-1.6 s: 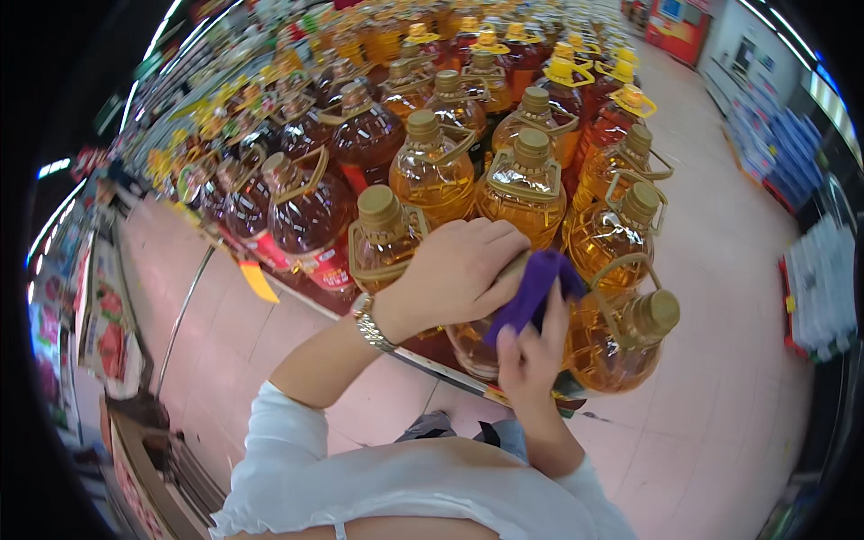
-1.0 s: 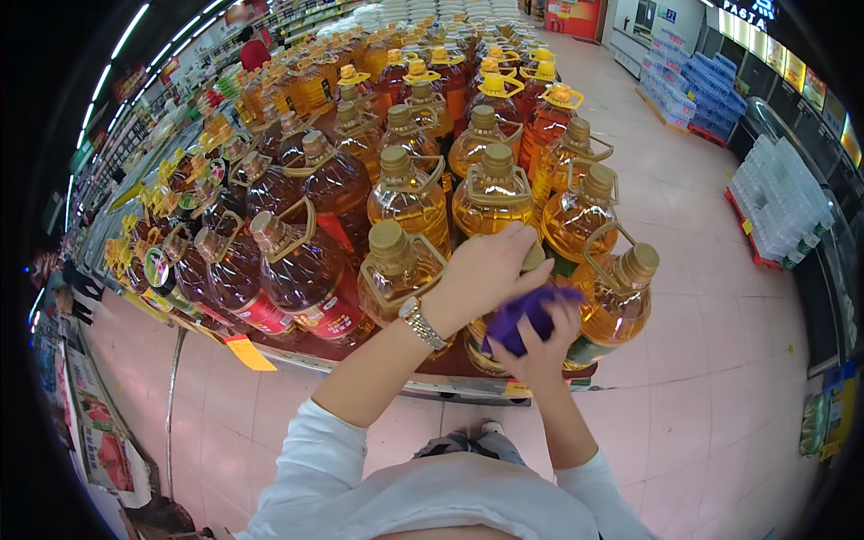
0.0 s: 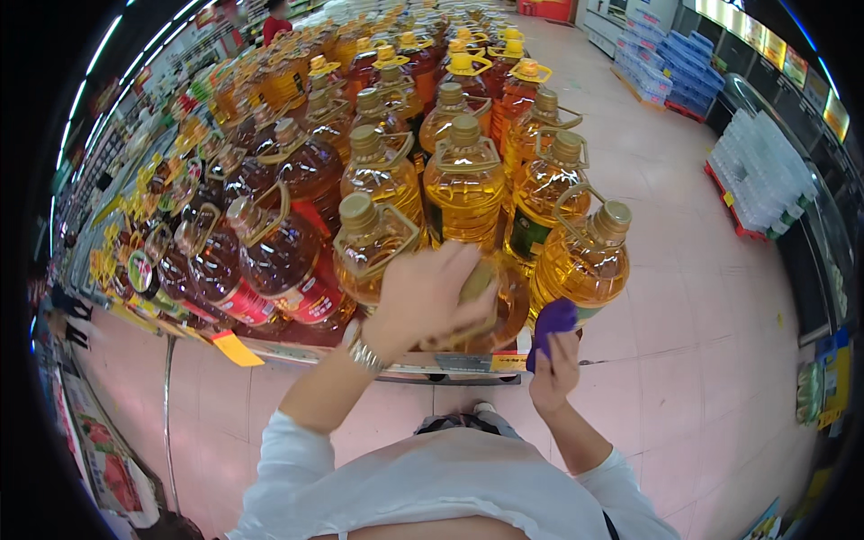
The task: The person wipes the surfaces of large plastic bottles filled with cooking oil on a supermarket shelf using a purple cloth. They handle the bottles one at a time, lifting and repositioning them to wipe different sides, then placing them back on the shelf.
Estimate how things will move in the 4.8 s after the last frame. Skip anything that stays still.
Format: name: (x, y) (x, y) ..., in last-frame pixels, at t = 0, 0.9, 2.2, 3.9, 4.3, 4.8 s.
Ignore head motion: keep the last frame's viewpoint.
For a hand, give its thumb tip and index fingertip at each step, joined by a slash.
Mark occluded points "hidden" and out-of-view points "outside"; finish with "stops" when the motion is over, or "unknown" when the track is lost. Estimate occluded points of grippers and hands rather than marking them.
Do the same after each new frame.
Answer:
purple cloth: (552, 328) (472, 281) (493, 345) (419, 267) (438, 314) (431, 306)
yellow oil bottle with green label: (483, 305) (462, 347) (480, 275) stops
yellow oil bottle with green label: (373, 256) (373, 256) (373, 256) (352, 327) (347, 305) (379, 263)
left hand: (490, 290)/(472, 262) (447, 431)/(424, 394) (397, 192)/(389, 161) (309, 390)/(300, 365) (313, 337)/(305, 305) (398, 208)/(390, 196)
right hand: (528, 353)/(530, 336) (485, 276)/(480, 282) (490, 373)/(475, 359) (420, 268)/(419, 277) (427, 331)/(434, 318) (410, 317)/(411, 300)

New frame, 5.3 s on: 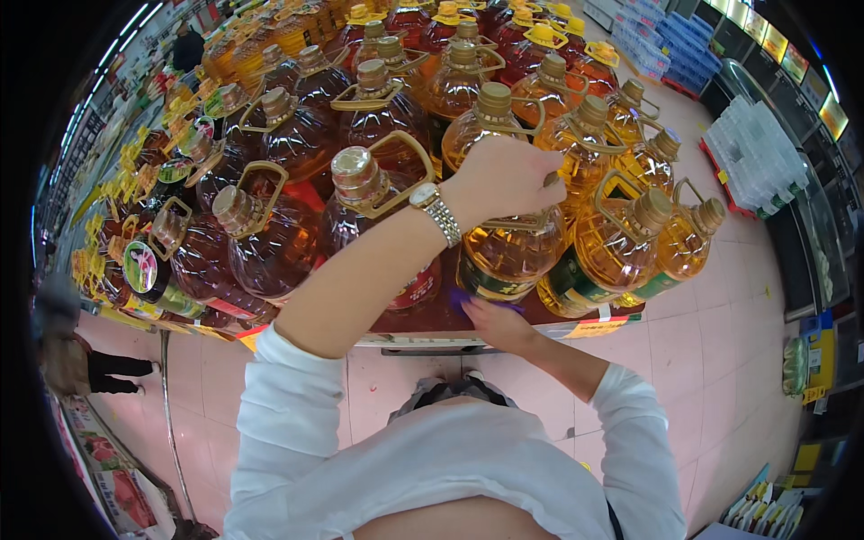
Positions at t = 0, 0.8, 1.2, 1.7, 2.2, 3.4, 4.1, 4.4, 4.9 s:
purple cloth: (466, 300) (497, 322) (542, 278) (340, 301) (359, 292) (409, 273) (399, 248) (408, 257) (380, 313)
amber oil bottle with red label: (377, 227) (377, 227) (383, 273) (369, 344) (376, 350) (389, 232) (365, 234) (363, 236) (355, 241)
left hand: (556, 185)/(535, 174) (418, 149)/(397, 115) (370, 276)/(348, 249) (393, 430)/(381, 423) (401, 441)/(401, 442) (378, 165)/(372, 162) (385, 202)/(421, 165) (412, 189)/(428, 177) (386, 187)/(413, 136)
right hand: (486, 320)/(476, 306) (510, 348)/(500, 339) (543, 302)/(542, 274) (370, 304)/(362, 292) (374, 287)/(368, 280) (404, 311)/(386, 306) (393, 276)/(369, 265) (388, 298)/(369, 261) (381, 328)/(370, 316)

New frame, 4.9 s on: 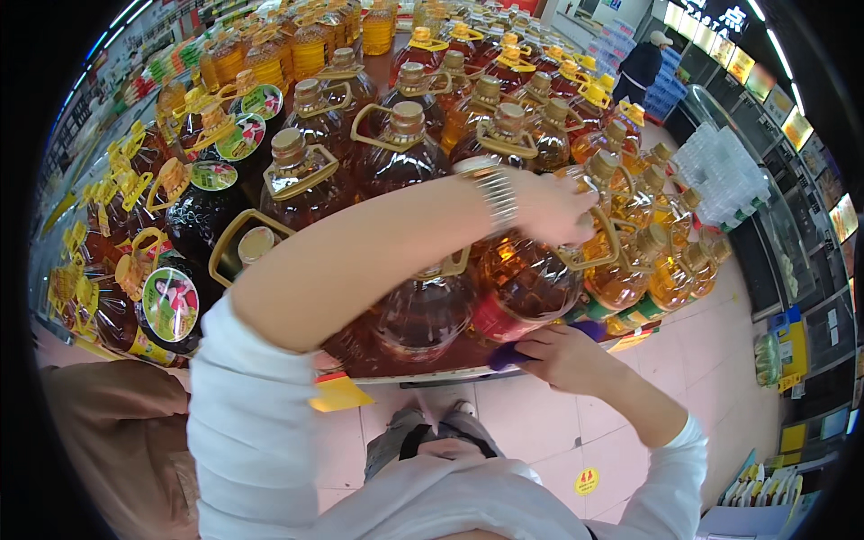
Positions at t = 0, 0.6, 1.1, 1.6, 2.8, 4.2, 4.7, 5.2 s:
purple cloth: (533, 346) (513, 268) (532, 258) (527, 270) (484, 355) (423, 319) (432, 305) (440, 292)
amber oil bottle with red label: (524, 281) (559, 286) (574, 295) (574, 304) (530, 290) stops
amber oil bottle with red label: (421, 308) (421, 308) (421, 308) (421, 308) (421, 308) (411, 333) stops
left hand: (589, 240)/(585, 197) (495, 297)/(531, 237) (550, 287)/(559, 243) (521, 274)/(524, 259) (462, 327)/(472, 318) unknown
right hand: (535, 359)/(522, 349) (803, 418)/(800, 420) (567, 243)/(567, 226) (624, 305)/(619, 293) (468, 387)/(465, 344) (443, 270)/(444, 235) unknown

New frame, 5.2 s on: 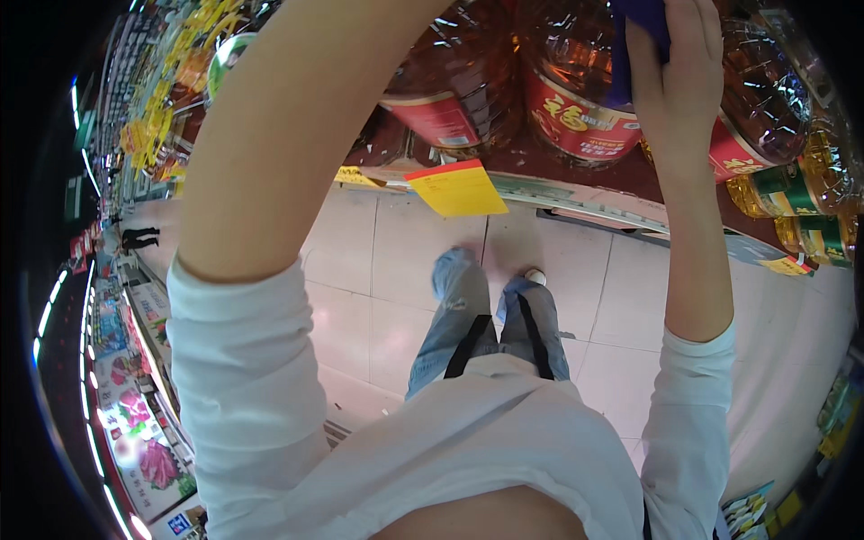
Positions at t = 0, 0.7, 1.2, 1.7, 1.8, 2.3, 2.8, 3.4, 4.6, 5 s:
purple cloth: (637, 38) outside (652, 2) outside outside (664, 15) (779, 99) (600, 130) (541, 23) (548, 23)
amber oil bottle with red label: (583, 81) (545, 65) (531, 59) (533, 46) (525, 39) (530, 36) (626, 63) (604, 52) (603, 62) (612, 61)
right hand: (649, 28)/outside (636, 7)/outside (661, 21)/outside (645, 18)/outside (647, 23)/outside (667, 38)/outside (766, 109)/(802, 79) (586, 153)/(570, 118) (547, 68)/(523, 42) (552, 79)/(527, 53)

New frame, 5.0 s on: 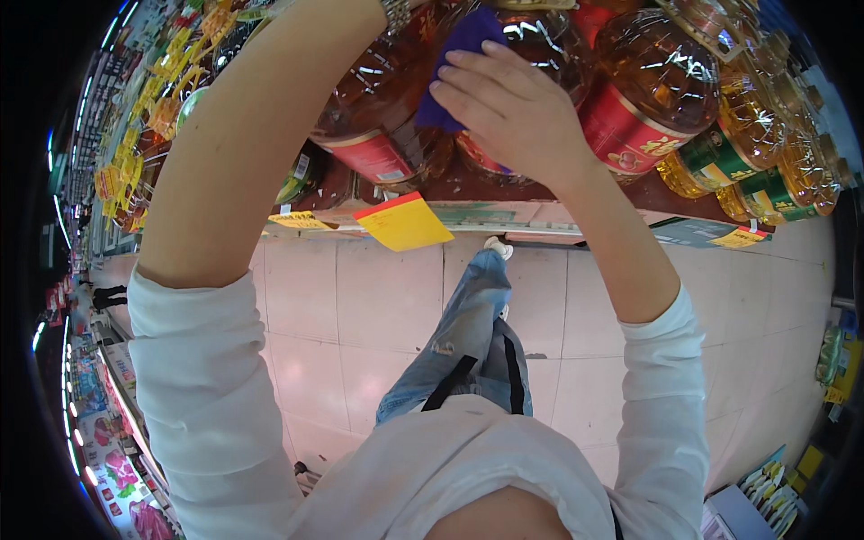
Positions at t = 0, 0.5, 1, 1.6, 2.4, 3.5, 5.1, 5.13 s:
purple cloth: (459, 61) (445, 63) (445, 65) (449, 63) (486, 49) (419, 172) (402, 90) (347, 71)
amber oil bottle with red label: (520, 84) (520, 76) (513, 85) (516, 78) (505, 90) (463, 211) (530, 74) (530, 74)
amber oil bottle with red label: (371, 115) (371, 115) (371, 115) (371, 115) (371, 115) (371, 115) (350, 128) (335, 135)
left hand: outside outside outside outside outside (393, 327)/(405, 330) (304, 69)/(296, 60) (293, 88)/(286, 75)
right hand: (467, 110)/(442, 90) (457, 114)/(434, 95) (448, 116)/(433, 101) (456, 114)/(438, 97) (475, 103)/(453, 71) (431, 167)/(413, 148) (378, 161)/(386, 95) (340, 150)/(335, 86)

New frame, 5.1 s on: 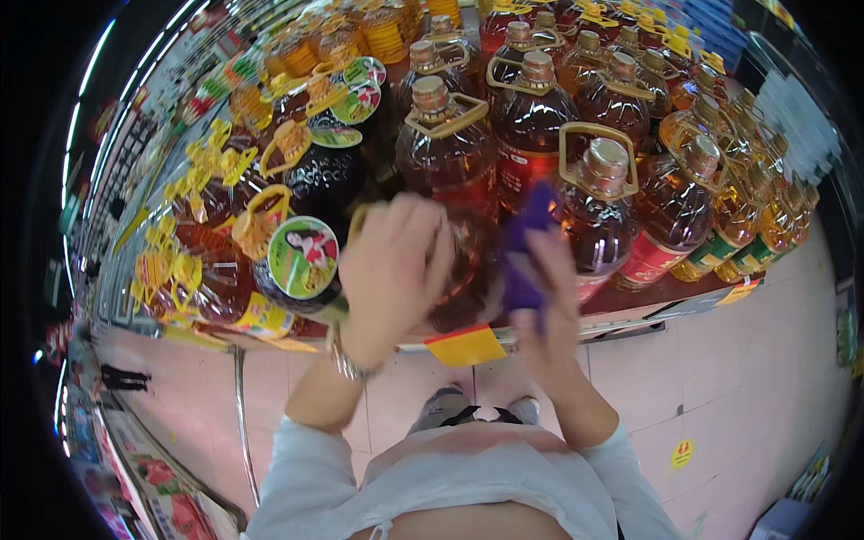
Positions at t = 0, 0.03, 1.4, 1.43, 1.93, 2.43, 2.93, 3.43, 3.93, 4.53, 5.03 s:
purple cloth: (527, 256) (483, 236) (456, 238) (456, 238) (492, 238) (548, 229) (539, 259) (491, 275) (458, 238) (468, 265) (515, 230)
amber oil bottle with red label: (450, 270) (438, 276) (431, 317) (429, 320) (439, 320) (462, 254) (474, 248) (472, 238) (474, 244) (475, 232) (475, 232)
left hand: (450, 230)/(443, 220) (445, 248)/(441, 236) (388, 384)/(395, 376) (391, 387)/(398, 380) (407, 395)/(416, 388) (481, 186)/(484, 178) (498, 169)/(494, 164) (501, 170)/(491, 171) (497, 172)/(502, 167) (268, 263)/(274, 247) (320, 388)/(318, 403)
right hand: (509, 311)/(515, 261) (478, 302)/(477, 250) (446, 234)/(444, 251) (460, 229)/(455, 248) (498, 236)/(494, 242) (536, 262)/(535, 250) (525, 283)/(540, 256) (458, 308)/(451, 283) (426, 265)/(418, 234) (454, 299)/(441, 275) (489, 276)/(487, 234)

